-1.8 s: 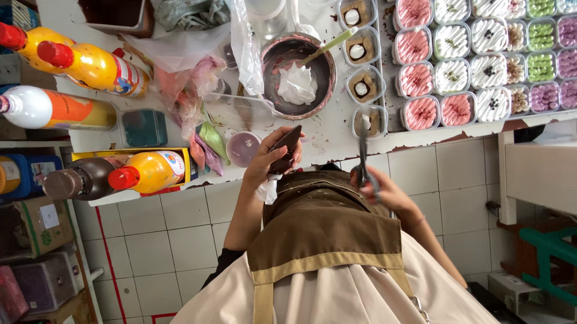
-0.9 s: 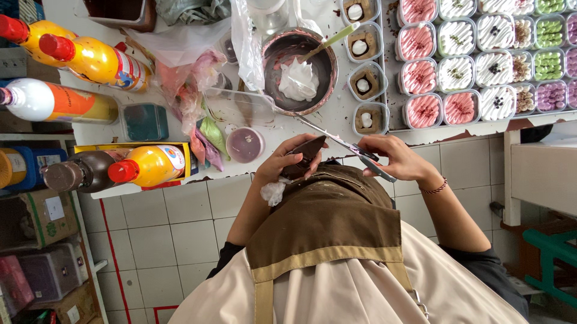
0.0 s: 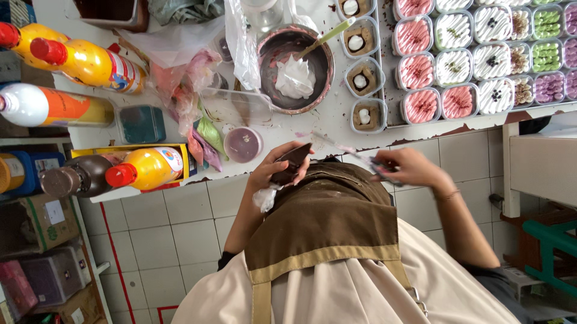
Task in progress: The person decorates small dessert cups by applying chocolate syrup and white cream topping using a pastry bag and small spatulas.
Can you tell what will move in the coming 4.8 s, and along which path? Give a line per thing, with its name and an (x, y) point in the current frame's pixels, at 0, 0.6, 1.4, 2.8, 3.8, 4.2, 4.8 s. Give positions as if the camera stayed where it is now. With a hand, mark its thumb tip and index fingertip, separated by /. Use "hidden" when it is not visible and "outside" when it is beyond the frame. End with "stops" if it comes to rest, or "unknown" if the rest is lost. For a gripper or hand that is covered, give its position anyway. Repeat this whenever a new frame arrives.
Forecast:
chocolate piping bag: (290, 165) (364, 135) (378, 121) (377, 118) (396, 122) (404, 124) (388, 144)
grey-handled scissors: (362, 159) (317, 120) stops
left hand: (285, 164)/(309, 152) (359, 147)/(363, 119) (336, 129)/(325, 106) (330, 134)/(322, 119) (325, 136)/(318, 121) (373, 139)/(380, 135) (371, 129)/(382, 126)
right hand: (377, 173)/(378, 167) (365, 146)/(372, 117) (364, 116)/(372, 108) (366, 126)/(373, 117) (373, 128)/(382, 121) (394, 130)/(398, 124) (387, 135)/(381, 138)

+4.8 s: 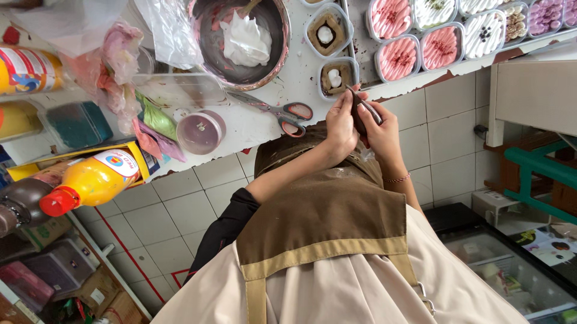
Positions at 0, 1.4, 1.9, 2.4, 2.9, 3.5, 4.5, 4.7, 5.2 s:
chocolate piping bag: (364, 112) (361, 81) (363, 80) hidden hidden (371, 67) (361, 75) (390, 82) (354, 46)
left hand: (346, 93)/(358, 87) (333, 126)/(343, 123) (328, 123)/(339, 120) (329, 121)/(340, 117) (332, 119)/(342, 115) (335, 118)/(346, 115) (329, 123)/(341, 120) (315, 110)/(325, 105) (287, 102)/(294, 90)
right hand: (361, 107)/(355, 108) (351, 90)/(361, 78) (359, 88)/(372, 79) (368, 71)/(382, 71) (370, 64)/(384, 66) (367, 67)/(382, 70) (352, 81)/(371, 83) (379, 83)/(388, 74) (343, 51)/(356, 45)

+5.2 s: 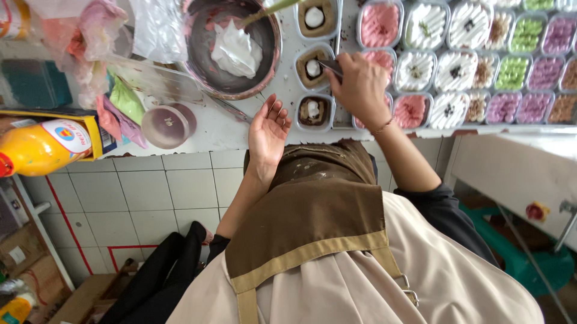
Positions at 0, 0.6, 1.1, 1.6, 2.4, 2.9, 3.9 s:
chocolate piping bag: (337, 68) (329, 66) (321, 65) (315, 81) (325, 78) (327, 77) (352, 92)
left hand: (264, 106)/(274, 96) (260, 107)/(269, 100) (260, 106)/(268, 98) (258, 107)/(267, 99) (261, 108)/(270, 99) (261, 109)/(271, 99) (328, 78)/(342, 68)
right hand: (326, 71)/(339, 68) (322, 66)/(338, 65) (315, 68)/(330, 65) (303, 80)/(319, 77) (311, 80)/(334, 79) (314, 82)/(333, 78) (340, 85)/(346, 86)

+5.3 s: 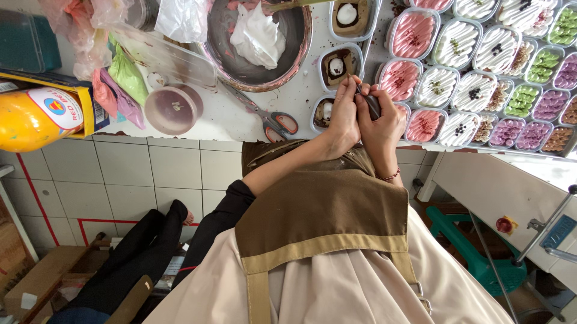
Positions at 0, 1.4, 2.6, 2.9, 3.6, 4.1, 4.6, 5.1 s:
chocolate piping bag: (371, 105) (355, 76) (376, 109) (376, 101) (352, 78) (354, 78) (360, 66) (377, 79)
left hand: (350, 78)/(359, 83) (335, 121)/(348, 117) (356, 81)/(366, 81) (350, 82)/(365, 80) (354, 118)/(366, 115) (355, 118)/(367, 114) (355, 117)/(368, 114) (352, 94)/(370, 90)
right hand: (362, 96)/(369, 97) (341, 79)/(354, 77) (373, 96)/(370, 99) (371, 91)/(372, 94) (336, 86)/(353, 78) (341, 84)/(354, 78) (357, 70)/(372, 74) (365, 76)/(377, 82)

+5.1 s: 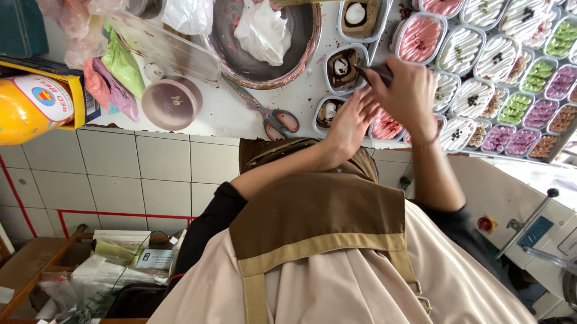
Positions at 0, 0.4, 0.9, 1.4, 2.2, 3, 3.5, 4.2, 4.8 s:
chocolate piping bag: (382, 76) (381, 101) (380, 102) (370, 65) (371, 67) (378, 81) (410, 91) outside outside
left hand: (356, 90)/(373, 87) (361, 75)/(378, 72) (360, 77)/(377, 76) (343, 109)/(364, 114) (349, 112)/(367, 113) (347, 111)/(365, 112) (347, 109)/(365, 108) stops
right hand: (371, 72)/(381, 78) (378, 93)/(374, 95) (376, 94)/(374, 92) (360, 62)/(375, 69) (362, 66)/(378, 78) (370, 79)/(380, 84) (417, 81)/(407, 75) outside outside

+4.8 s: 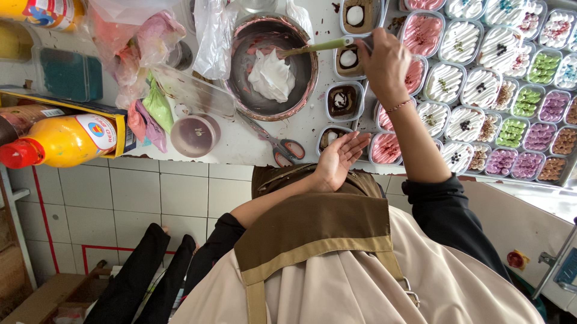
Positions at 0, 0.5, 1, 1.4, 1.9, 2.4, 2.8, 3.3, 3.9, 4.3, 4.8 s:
chocolate piping bag: (368, 44) (359, 44) (361, 41) (370, 51) (395, 72) (391, 75) (390, 74) (388, 69) (364, 55) (364, 64) (364, 66)
left hand: (343, 136)/(357, 134) (344, 137)/(358, 134) (344, 138)/(358, 135) (346, 133)/(360, 128) (374, 59)/(391, 48) (371, 62)/(381, 57) (371, 62)/(377, 61) (362, 70)/(382, 65) (344, 114)/(355, 109) stops
right hand: (358, 41)/(373, 44) (351, 44)/(363, 43) (351, 38)/(364, 43) (357, 49)/(370, 54) (395, 59)/(396, 66) (383, 62)/(389, 66) (383, 58)/(388, 62) (381, 57)/(386, 60) (348, 55)/(363, 54) (350, 66)/(367, 70) (353, 66)/(370, 67)

